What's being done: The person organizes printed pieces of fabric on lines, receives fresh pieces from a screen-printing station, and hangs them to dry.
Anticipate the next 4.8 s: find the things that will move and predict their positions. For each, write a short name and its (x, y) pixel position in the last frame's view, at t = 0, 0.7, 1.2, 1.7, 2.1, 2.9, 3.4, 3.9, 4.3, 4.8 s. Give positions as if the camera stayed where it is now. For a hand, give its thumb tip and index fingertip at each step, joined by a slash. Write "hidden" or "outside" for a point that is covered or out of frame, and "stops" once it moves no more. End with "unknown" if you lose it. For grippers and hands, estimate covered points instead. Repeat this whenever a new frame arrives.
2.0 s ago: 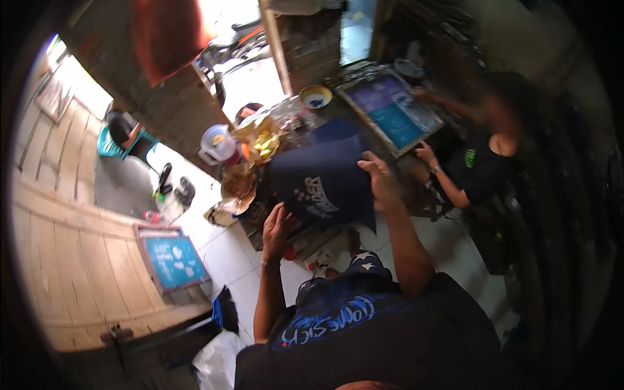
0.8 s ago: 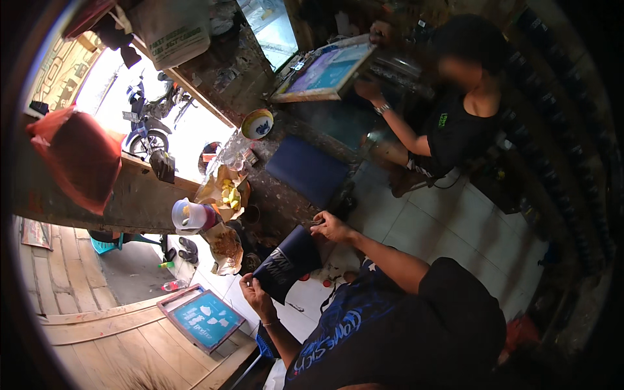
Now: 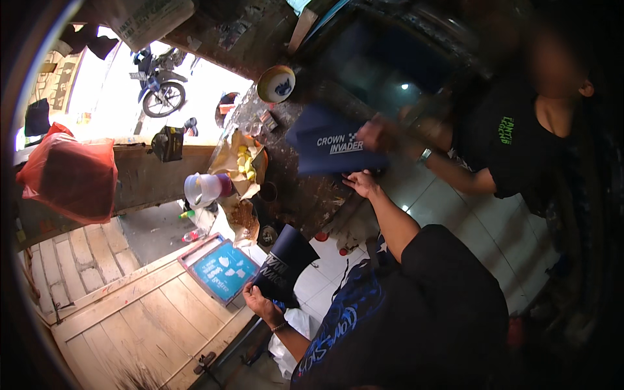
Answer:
navy printed fabric piece: (285, 263) (281, 261) (319, 241) (430, 267) (508, 275) (579, 230) (580, 230) (584, 242) (599, 260) hidden
navy printed fabric piece: (339, 148) (338, 138) (424, 257) (453, 320) (482, 349) hidden hidden hidden hidden hidden
left hand: (253, 286)/(250, 282) (251, 285)/(248, 280) (286, 258)/(286, 253) (423, 273)/(426, 270) (513, 280)/(516, 277) (587, 230)/(587, 228) (587, 241)/(587, 237) (591, 254)/(591, 253) (602, 266)/(603, 265) (596, 273)/(595, 270)
right hand: (349, 174)/(349, 167) (350, 157)/(352, 158) (450, 277)/(459, 267) (468, 329)/(475, 325) (490, 353)/(490, 354) unknown

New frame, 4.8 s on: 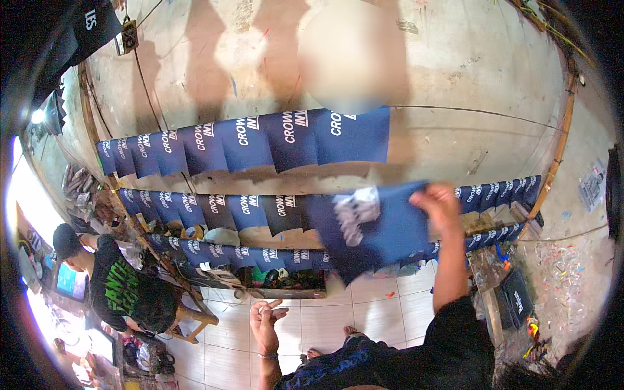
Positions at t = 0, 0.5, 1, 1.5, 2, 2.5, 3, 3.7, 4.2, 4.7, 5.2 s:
navy printed fabric piece: (371, 230) (430, 130) (286, 237) stops
navy printed fabric piece: hidden hidden hidden (107, 355) (107, 355) (107, 355) (107, 355) (105, 353) (81, 361) hidden hidden
left hand: (266, 306)/(266, 303) (287, 309)/(286, 307) (311, 349)/(307, 351) outside outside outside outside outside outside unknown
right hand: (410, 197)/(426, 209) (430, 116)/(435, 101) (437, 171)/(439, 163) (256, 344)/(250, 340) (222, 366)/(223, 364) (165, 369)/(166, 367) (139, 368)/(142, 368) (114, 352)/(118, 351) (86, 355)/(87, 357) (87, 365)/(88, 366) (106, 366)/(109, 367)

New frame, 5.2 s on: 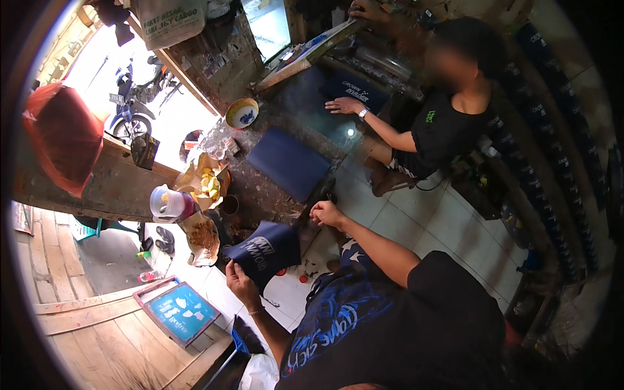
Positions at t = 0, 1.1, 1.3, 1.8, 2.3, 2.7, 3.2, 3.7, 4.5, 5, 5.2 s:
navy printed fabric piece: (265, 252) (250, 290) (246, 281) (274, 253) (401, 247) (505, 248) (538, 220) (550, 193) (557, 221) (568, 245) (575, 250)
navy printed fabric piece: (355, 94) (291, 159) (290, 148) (378, 198) (476, 305) (501, 333) (556, 284) hidden (608, 215) stops
left hand: (235, 264)/(237, 259) (220, 310)/(221, 306) (214, 300)/(215, 295) (249, 254)/(249, 249) (404, 233)/(403, 227) (511, 236)/(509, 233) (543, 206)/(543, 204) (556, 195)/(554, 192) (567, 224)/(565, 219) (575, 242)/(576, 236) (574, 246)/(574, 240)
right hand: (311, 211)/(310, 213) (296, 178)/(299, 179) (294, 155)/(294, 153) (413, 219)/(417, 218) (485, 310)/(489, 306) (499, 338)/(500, 338) (558, 296)/(556, 301) unknown

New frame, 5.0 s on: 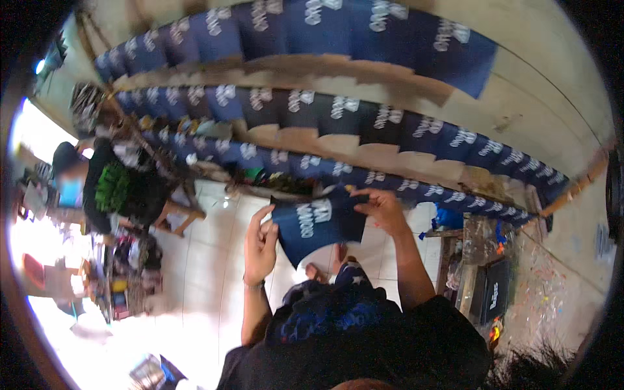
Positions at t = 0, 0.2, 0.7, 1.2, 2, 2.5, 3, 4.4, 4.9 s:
navy printed fabric piece: (318, 224) (351, 224) (516, 65) (487, 65) hidden hidden hidden hidden hidden
navy printed fabric piece: hidden hidden hidden hidden (97, 258) (97, 258) (97, 258) (96, 256) (79, 261)
left hand: (275, 226)/(272, 208) (286, 233)/(282, 216) (324, 222)/(321, 212) (306, 250)/(302, 242) (261, 354)/(262, 351) (214, 348)/(218, 346) (188, 346)/(191, 347) (130, 339)/(134, 340) (128, 338)/(132, 338)
right hand: (355, 212)/(353, 197) (392, 205)/(387, 196) (546, 79)/(544, 64) (526, 78)/(526, 70) (245, 269)/(243, 263) (187, 267)/(188, 265) (161, 277)/(164, 275) (104, 254)/(105, 256) (80, 260)/(80, 260)

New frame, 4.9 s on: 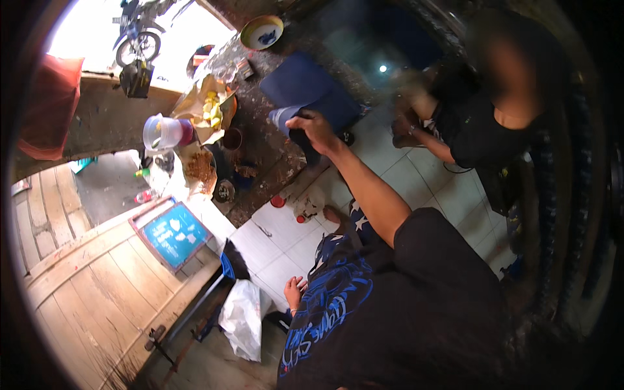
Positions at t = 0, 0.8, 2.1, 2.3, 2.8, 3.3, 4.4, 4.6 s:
navy printed fabric piece: (295, 125) (293, 238) (271, 262) (257, 254) (245, 245) (262, 209) (260, 251) (259, 256)
left hand: (294, 279)/(294, 276) (246, 245)/(247, 236) (240, 266)/(233, 261) (235, 265)/(228, 262) (226, 262)/(222, 259) (231, 232)/(226, 227) (236, 281)/(230, 280) (236, 287)/(230, 285)
right hand: (290, 121)/(289, 120) (316, 210)/(320, 203) (304, 233)/(299, 223) (305, 225)/(300, 211) (362, 222)/(363, 220) (358, 191)/(359, 188) (331, 121)/(332, 117) (336, 108)/(336, 112)

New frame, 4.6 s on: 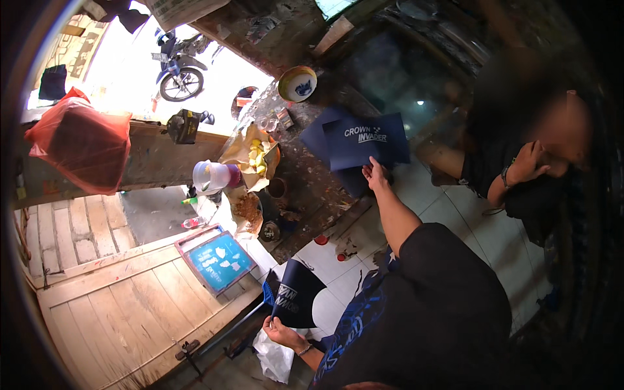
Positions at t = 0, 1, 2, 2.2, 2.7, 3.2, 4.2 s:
navy printed fabric piece: (296, 294) (341, 295) (515, 348) (535, 343) (562, 338) (576, 323) hidden
navy printed fabric piece: (367, 140) (432, 303) (471, 374) (483, 374) (515, 367) hidden hidden
left hand: (274, 319)/(269, 317) (310, 296)/(310, 291) (518, 342)/(519, 339) (540, 335)/(541, 333) (569, 330)/(571, 328) (580, 316)/(582, 315) unknown
right hand: (371, 157)/(371, 160) (447, 316)/(455, 310) (471, 380)/(471, 380) (482, 383)/(477, 387) (514, 375)/(510, 377) unknown

